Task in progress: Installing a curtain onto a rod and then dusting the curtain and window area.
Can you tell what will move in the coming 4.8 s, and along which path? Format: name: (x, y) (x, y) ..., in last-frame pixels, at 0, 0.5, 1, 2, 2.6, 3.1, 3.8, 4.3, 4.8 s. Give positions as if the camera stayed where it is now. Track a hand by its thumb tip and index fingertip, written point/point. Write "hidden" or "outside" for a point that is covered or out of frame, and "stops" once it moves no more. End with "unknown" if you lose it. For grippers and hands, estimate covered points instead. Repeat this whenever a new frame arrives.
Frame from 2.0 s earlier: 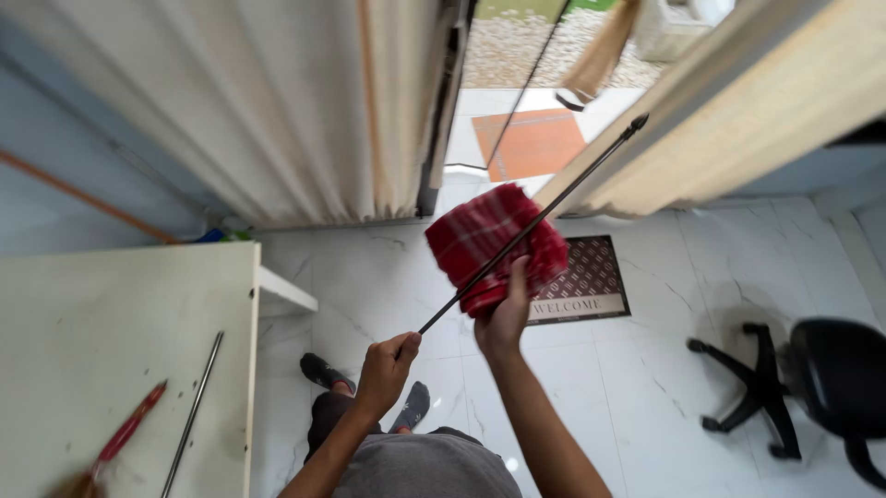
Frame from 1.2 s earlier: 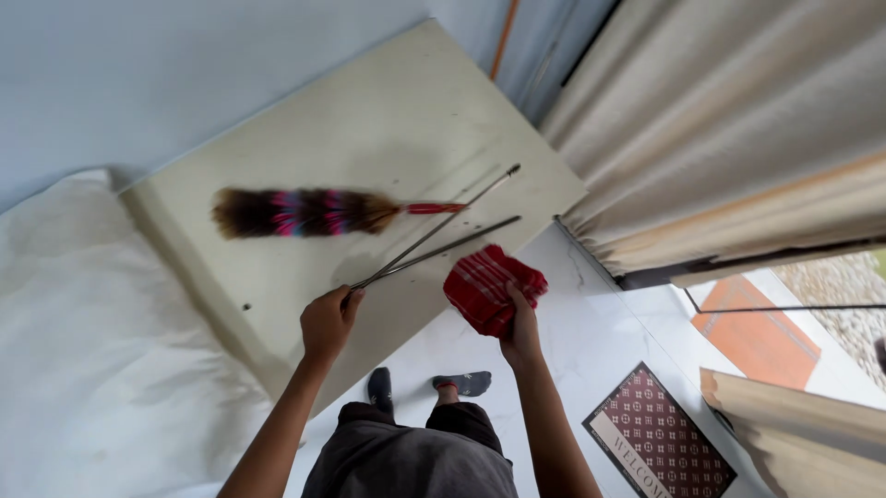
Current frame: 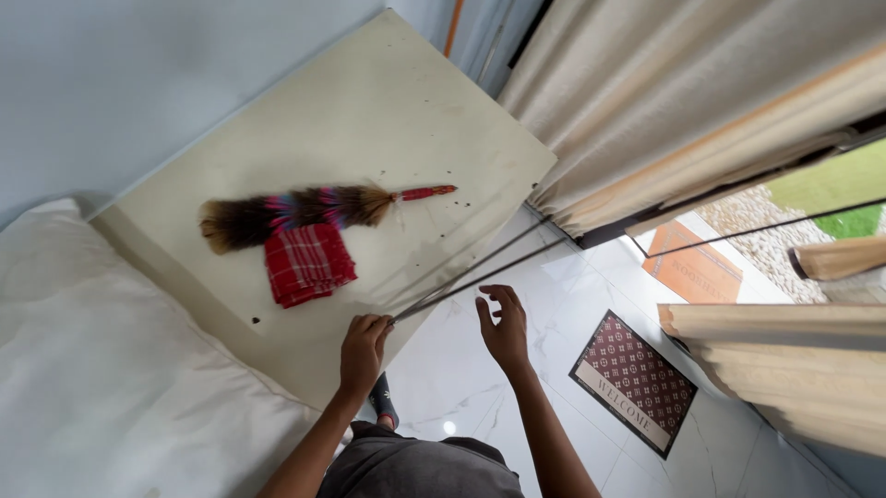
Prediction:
thin dark metal curtain rod with finial: (471, 270) (626, 383) (724, 453) outside outside outside outside outside outside
thicker dark metal curtain rod with finial: (479, 279) (627, 402) outside outside outside outside outside outside outside
cream patterned curtain: (789, 367) (789, 367) (789, 367) (789, 367) (789, 367) (789, 367) outside outside outside
left hand: (390, 326)/(389, 317) (501, 387)/(507, 373) (613, 472)/(614, 460) outside outside outside outside outside outside
right hand: (478, 300)/(479, 290) (606, 403)/(613, 386) outside outside outside outside outside outside outside

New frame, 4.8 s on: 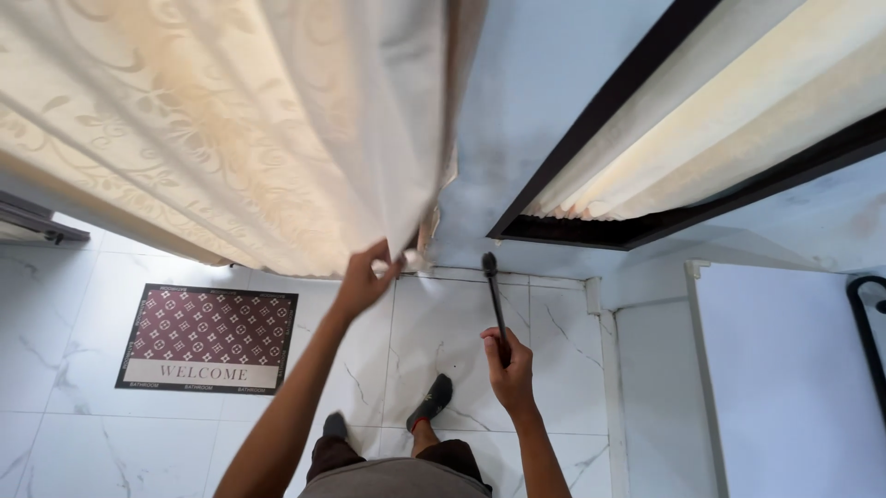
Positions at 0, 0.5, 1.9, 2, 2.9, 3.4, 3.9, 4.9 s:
thin dark metal curtain rod with finial: (498, 315) (457, 318) (491, 378) (500, 379) (562, 332) (522, 421) (525, 462) (433, 487)
thicker dark metal curtain rod with finial: (500, 321) (460, 326) (481, 385) (490, 386) (560, 325) (522, 455) (529, 488) outside
cream patterned curtain: (263, 131) (340, 141) (334, 255) (339, 250) (370, 261) (340, 245) (326, 251) (331, 255)
left hand: (401, 260)/(404, 248) (292, 302)/(307, 270) (386, 401)/(403, 396) (415, 403)/(426, 395) (408, 453)/(401, 446) (371, 436)/(367, 408) (360, 441)/(356, 422) (403, 446)/(399, 431)
right hand: (487, 337)/(482, 339) (427, 353)/(447, 322) (472, 367)/(464, 377) (480, 369)/(469, 374) (534, 322)/(538, 329) (519, 447)/(524, 449) (510, 483)/(527, 479) (429, 481)/(449, 481)

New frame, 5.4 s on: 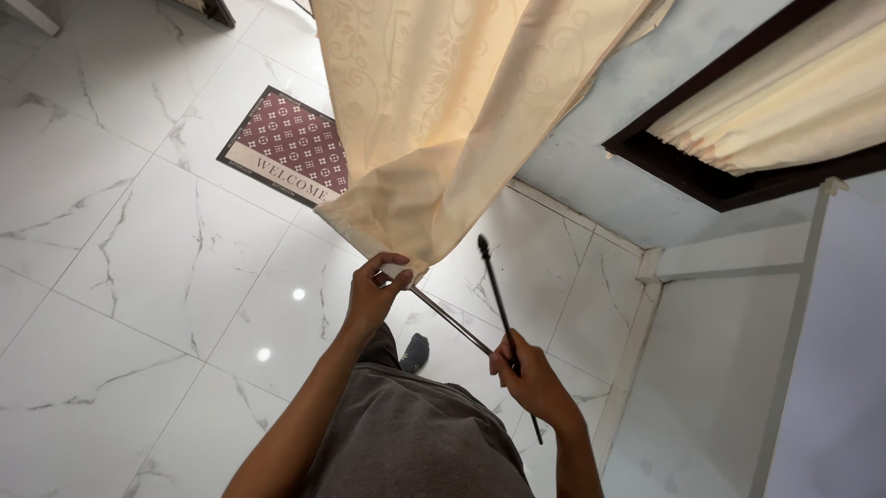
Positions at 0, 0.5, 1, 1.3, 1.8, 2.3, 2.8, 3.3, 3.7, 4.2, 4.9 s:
thin dark metal curtain rod with finial: (509, 339) (492, 313) (519, 318) (523, 320) (533, 317) (504, 297) (531, 315) (527, 312) (509, 297) (504, 293) (510, 281)
thicker dark metal curtain rod with finial: (440, 313) (416, 284) (400, 268) (400, 270) (394, 250) (391, 218) (395, 246) (390, 247) (381, 233) (382, 225) (359, 226)
cream patterned curtain: (443, 118) (433, 122) (446, 131) (445, 132) (449, 134) (448, 120) (450, 119) (448, 121) (440, 112) (452, 106) (451, 119)
left hand: (411, 274)/(407, 264) (417, 280)/(415, 269) (360, 233)/(325, 231) (338, 208)/(346, 229) (336, 192)/(331, 205) (416, 233)/(415, 240) (324, 171)/(341, 182) (321, 170)/(338, 192) (390, 221)/(385, 228) (394, 222)/(400, 254) (331, 195)/(344, 225)
right hand: (492, 351)/(513, 361) (481, 332)/(503, 342) (492, 331)/(516, 338) (491, 337)/(518, 344) (498, 330)/(523, 339) (470, 312)/(496, 325) (495, 327)/(522, 337) (491, 325)/(519, 335) (477, 310)/(504, 322) (470, 303)/(496, 316) (495, 288)/(481, 303)

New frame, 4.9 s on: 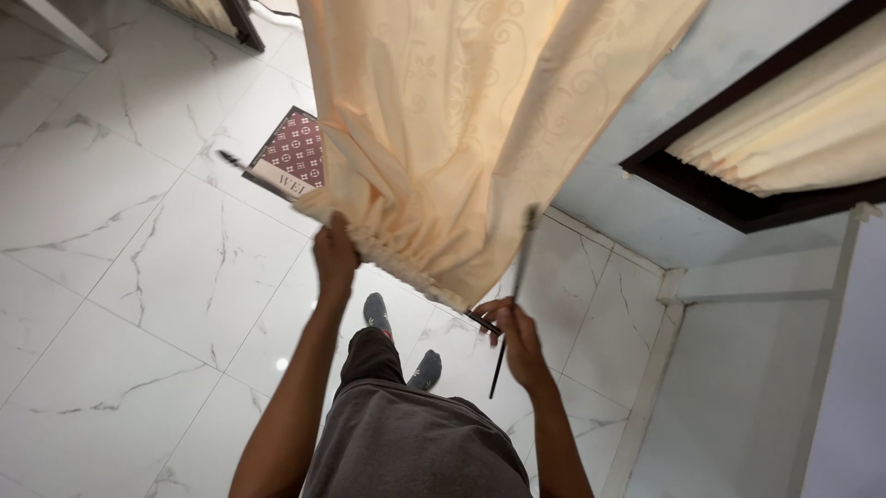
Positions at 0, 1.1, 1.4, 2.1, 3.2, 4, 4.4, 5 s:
thin dark metal curtain rod with finial: (514, 302) (596, 329) (610, 333) (536, 313) (564, 314) (529, 307) (520, 305) (504, 290)
thicker dark metal curtain rod with finial: (364, 243) (330, 250) (328, 249) (346, 248) (340, 256) (292, 252) (287, 246) (300, 258)
cream patterned curtain: (457, 138) (447, 139) (447, 139) (446, 142) (446, 145) (443, 152) (441, 150) (411, 142)
left hand: (337, 213)/(350, 241) (291, 220)/(309, 228) (289, 220)/(308, 228) (334, 226)/(353, 242) (329, 235)/(348, 249) (291, 233)/(310, 233) (279, 229)/(298, 221) (295, 243)/(316, 256)
right hand: (499, 308)/(484, 322) (669, 332)/(640, 333) (677, 340)/(647, 337) (510, 305)/(491, 285) (526, 308)/(523, 308) (557, 313)/(546, 326) (606, 324)/(588, 339) (465, 272)/(460, 280)

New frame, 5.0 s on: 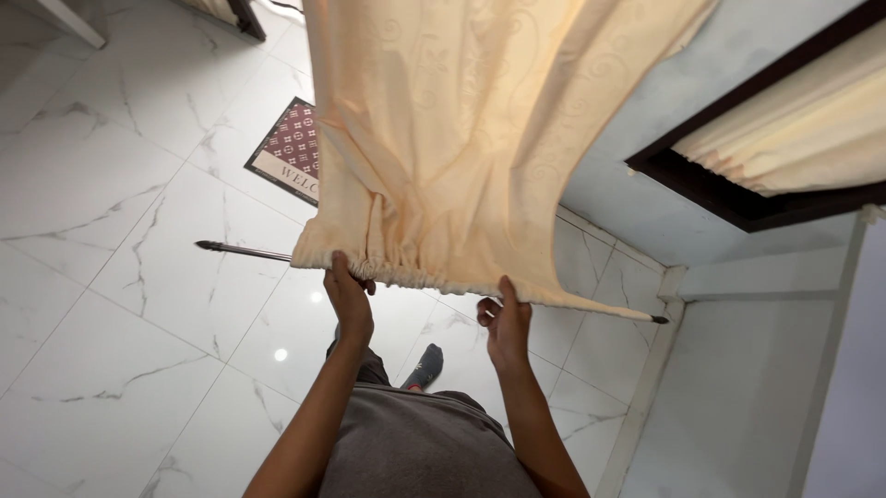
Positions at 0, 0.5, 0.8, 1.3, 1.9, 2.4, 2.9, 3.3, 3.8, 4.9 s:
thin dark metal curtain rod with finial: (540, 297) (532, 297) (513, 295) (512, 287) (501, 294) (501, 297) (505, 300) (505, 292) (505, 294) (474, 285)
thicker dark metal curtain rod with finial: (339, 266) (369, 249) (328, 263) (311, 254) (310, 256) (311, 257) (317, 258) (317, 257) (314, 258) (260, 239)
cream patterned curtain: (450, 149) (429, 132) (412, 134) (402, 127) (400, 127) (401, 129) (401, 128) (396, 124) (400, 126) (407, 130)
left hand: (335, 251)/(354, 264) (261, 245)/(234, 246) (325, 269)/(315, 260) (312, 261)/(303, 256) (316, 266)/(303, 259) (313, 264)/(304, 259) (307, 259)/(296, 256) (307, 261)/(295, 255) (303, 261)/(293, 256) (248, 234)/(237, 232)
right hand: (501, 279)/(495, 287) (508, 274)/(498, 276) (492, 275)/(478, 281) (440, 283)/(433, 282) (413, 268)/(412, 279) (434, 275)/(431, 289) (484, 290)/(470, 302) (436, 273)/(427, 287) (448, 281)/(436, 294) (584, 300)/(635, 321)

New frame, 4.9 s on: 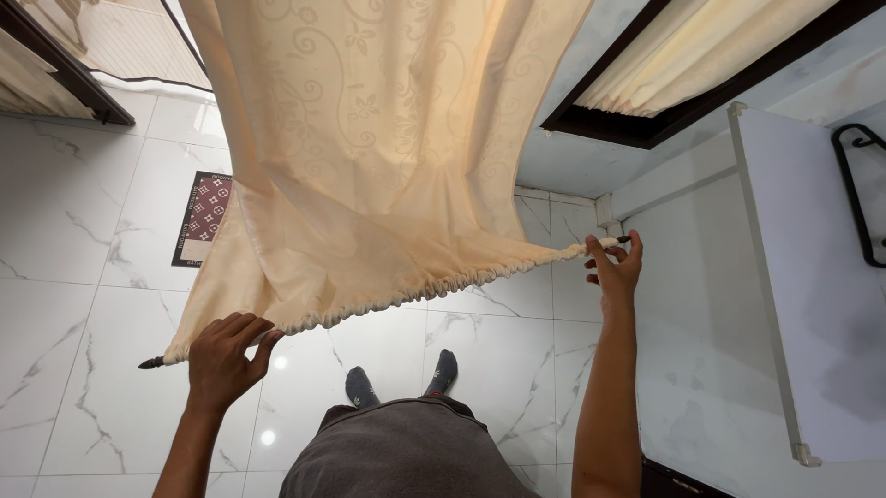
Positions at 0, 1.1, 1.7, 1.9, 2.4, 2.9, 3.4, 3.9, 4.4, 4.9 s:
thin dark metal curtain rod with finial: (505, 271) (503, 274) (500, 276) (494, 273) (485, 273) (474, 280) (475, 277) (477, 273) (475, 275) (435, 297)
thicker dark metal curtain rod with finial: (293, 328) (296, 331) (296, 332) (295, 332) (295, 330) (294, 332) (299, 333) (295, 332) (296, 327) (320, 295)
left hand: (280, 330)/(267, 332) (285, 332)/(273, 335) (285, 333)/(273, 335) (285, 332)/(273, 334) (285, 333)/(274, 335) (290, 333)/(277, 336) (291, 336)/(280, 338) (290, 334)/(278, 337) (291, 330)/(278, 331) (298, 322)/(289, 288)
right hand: (593, 238)/(637, 235) (538, 261)/(533, 274) (595, 245)/(599, 245) (582, 243)/(581, 251) (563, 246)/(549, 261) (505, 263)/(537, 264) (509, 261)/(513, 267) (493, 261)/(514, 261) (496, 263)/(515, 263) (491, 322)/(514, 331)

